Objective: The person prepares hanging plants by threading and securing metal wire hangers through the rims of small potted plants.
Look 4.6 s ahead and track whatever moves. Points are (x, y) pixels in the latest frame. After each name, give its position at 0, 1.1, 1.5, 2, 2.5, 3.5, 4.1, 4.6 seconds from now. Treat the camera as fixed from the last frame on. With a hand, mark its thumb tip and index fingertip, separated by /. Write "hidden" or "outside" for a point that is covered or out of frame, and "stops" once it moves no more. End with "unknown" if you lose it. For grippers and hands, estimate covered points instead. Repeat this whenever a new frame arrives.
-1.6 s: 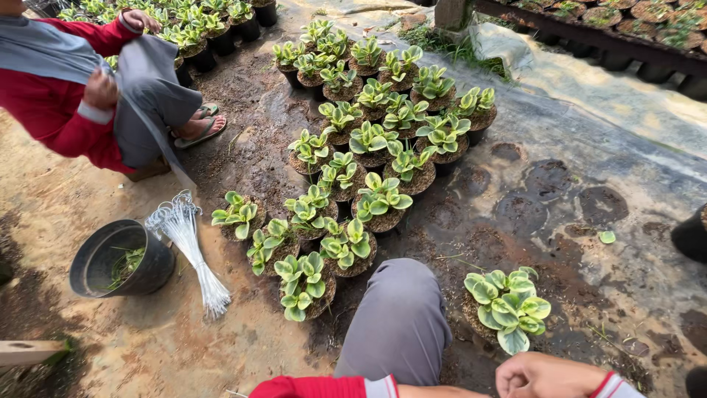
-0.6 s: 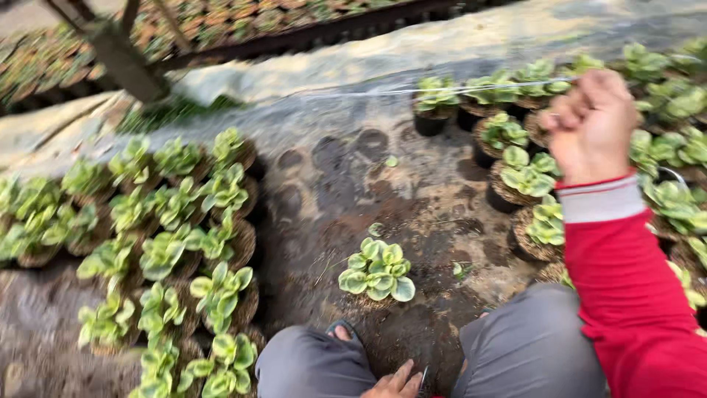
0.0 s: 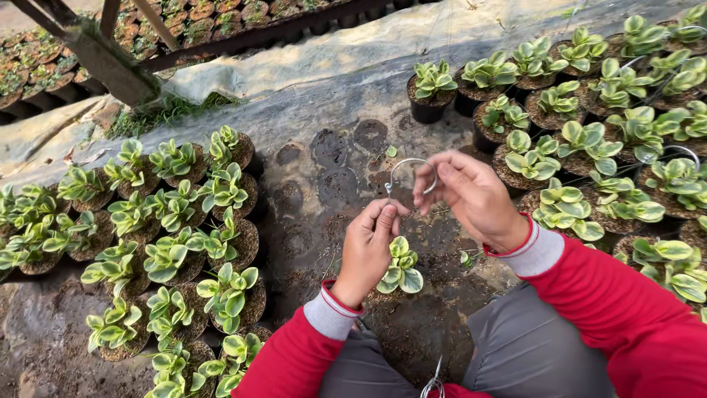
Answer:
three-strand metal wire hanger: (395, 188) (430, 192) (399, 202) (396, 218) (397, 222) (384, 211) (412, 203) (388, 208)
left hand: (393, 207)/(405, 211) (415, 219)/(414, 209) (383, 199)/(391, 197) (382, 218)/(410, 207) (381, 211)/(405, 213) (368, 187)/(380, 193) (401, 206)/(403, 224) (371, 198)/(378, 217)
right hand: (446, 166)/(424, 171) (433, 201)/(424, 206) (418, 220)/(410, 225) (407, 231)/(402, 231) (404, 236)/(399, 233) (397, 219)/(393, 223) (429, 181)/(427, 200) (414, 205)/(401, 205)

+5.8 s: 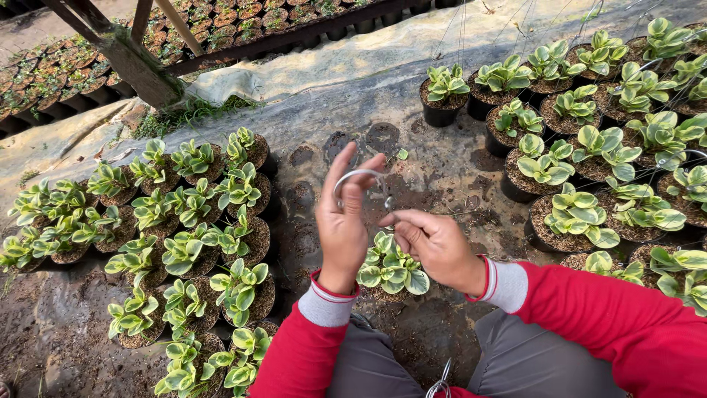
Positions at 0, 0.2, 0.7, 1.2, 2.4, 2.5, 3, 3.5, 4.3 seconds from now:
three-strand metal wire hanger: (384, 197) (388, 190) (378, 193) (344, 204) (218, 233) (245, 204) (360, 133) (384, 159) (398, 218)
left hand: (351, 186)/(360, 158) (392, 198)/(407, 193) (389, 197)/(398, 193) (353, 207)/(374, 214) (42, 207)/(73, 187) (139, 164)/(159, 138) (401, 198)/(413, 191) (406, 200)/(416, 191) (397, 208)/(415, 191)
right hand: (399, 226)/(383, 221) (402, 220)/(390, 222) (394, 219)/(386, 215) (381, 235)/(367, 222) (388, 264)/(375, 258) (388, 260)/(378, 261) (411, 216)/(402, 227) (414, 226)/(405, 227) (408, 231)/(400, 218)

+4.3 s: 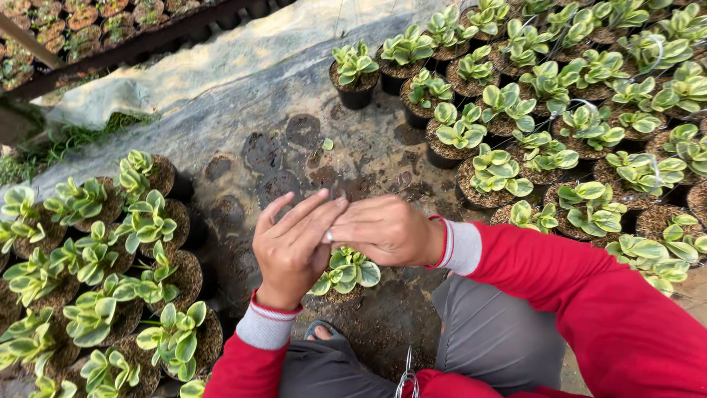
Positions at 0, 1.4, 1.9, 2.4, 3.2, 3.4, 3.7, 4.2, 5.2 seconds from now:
three-strand metal wire hanger: (329, 235) (249, 199) (239, 199) (259, 173) (340, 139) (342, 144) (340, 142) (354, 132) (368, 147)
left hand: (327, 223)/(341, 202) (114, 226)/(148, 217) (113, 228)/(141, 216) (299, 209)/(299, 196) (324, 212)/(325, 209) (322, 209)/(324, 206) (314, 206)/(319, 204) (321, 211)/(328, 209) (336, 216)/(340, 201)
right hand: (343, 246)/(331, 235) (356, 177)/(352, 177) (356, 178)/(354, 182) (325, 217)/(315, 212) (329, 204)/(328, 203) (329, 200)/(328, 200) (332, 198)/(330, 198) (332, 199)/(329, 196) (355, 180)/(344, 184)

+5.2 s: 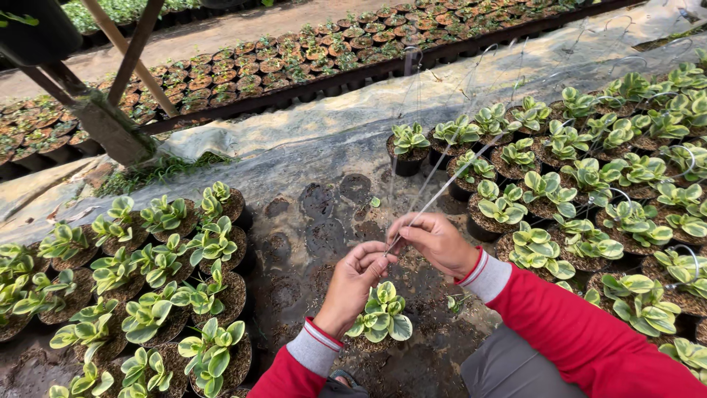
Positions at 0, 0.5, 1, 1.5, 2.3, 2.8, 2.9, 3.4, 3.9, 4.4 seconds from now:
three-strand metal wire hanger: (420, 205) (453, 202) (423, 211) (389, 207) (418, 208) (422, 209) (411, 218) (410, 211) (430, 217) (438, 219)
left hand: (383, 259)/(387, 247) (381, 253)/(379, 243) (388, 255)/(385, 243) (360, 247)/(359, 240) (347, 252)/(350, 246) (355, 263)/(361, 264) (353, 261)/(359, 262) (354, 256)/(361, 257) (359, 261)/(365, 264) (352, 261)/(353, 258)
right hand: (405, 230)/(394, 232) (405, 232)/(388, 226) (403, 232)/(391, 225) (424, 206)/(409, 201) (514, 149)/(503, 146) (552, 141)/(538, 138) (554, 130)/(539, 123) (538, 141)/(519, 135) (549, 142)/(527, 139) (525, 154)/(531, 163)

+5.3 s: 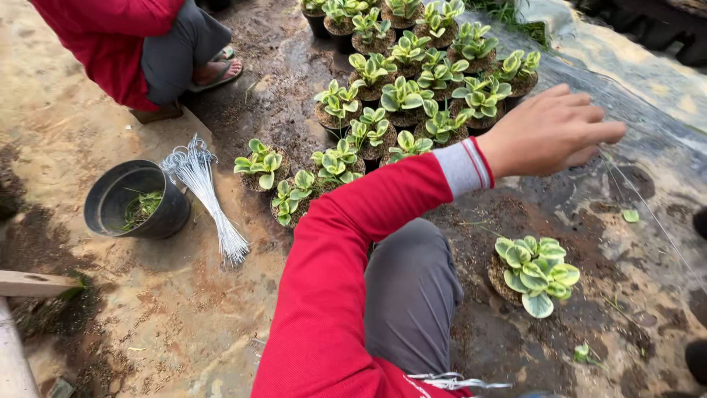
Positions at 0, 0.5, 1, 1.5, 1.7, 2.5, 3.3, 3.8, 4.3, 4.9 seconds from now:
three-strand metal wire hanger: (646, 205) (618, 198) (598, 193) (584, 190) (588, 193) (607, 209) (606, 209) (632, 208) (625, 181) (589, 191)
variegated plant in small black pot: (530, 274) (530, 274) (530, 274) (530, 274) (530, 274) (556, 240) (570, 235) (580, 234) (585, 241) (579, 238)

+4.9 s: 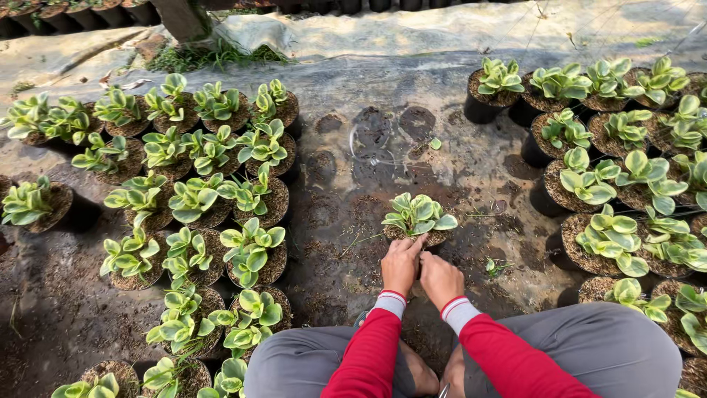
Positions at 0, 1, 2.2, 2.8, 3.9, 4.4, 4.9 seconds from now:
three-strand metal wire hanger: (395, 177) (416, 169) (401, 232) (429, 214) (425, 206) (419, 191) (411, 177)
variegated plant in small black pot: (418, 223) (417, 232) (415, 263) (426, 253) (426, 253) (426, 253) (406, 236)
left hand: (415, 252)/(425, 233) (431, 258)/(440, 237) (392, 226)/(401, 208) (439, 250)/(426, 204) (384, 263)/(381, 266) (398, 264)/(395, 268) (389, 249)/(398, 265)
right hand: (424, 260)/(424, 258) (438, 249)/(448, 247) (440, 247)/(437, 236) (420, 312)/(406, 291) (420, 306)/(417, 310) (420, 294)/(419, 297) (418, 262)/(418, 248)

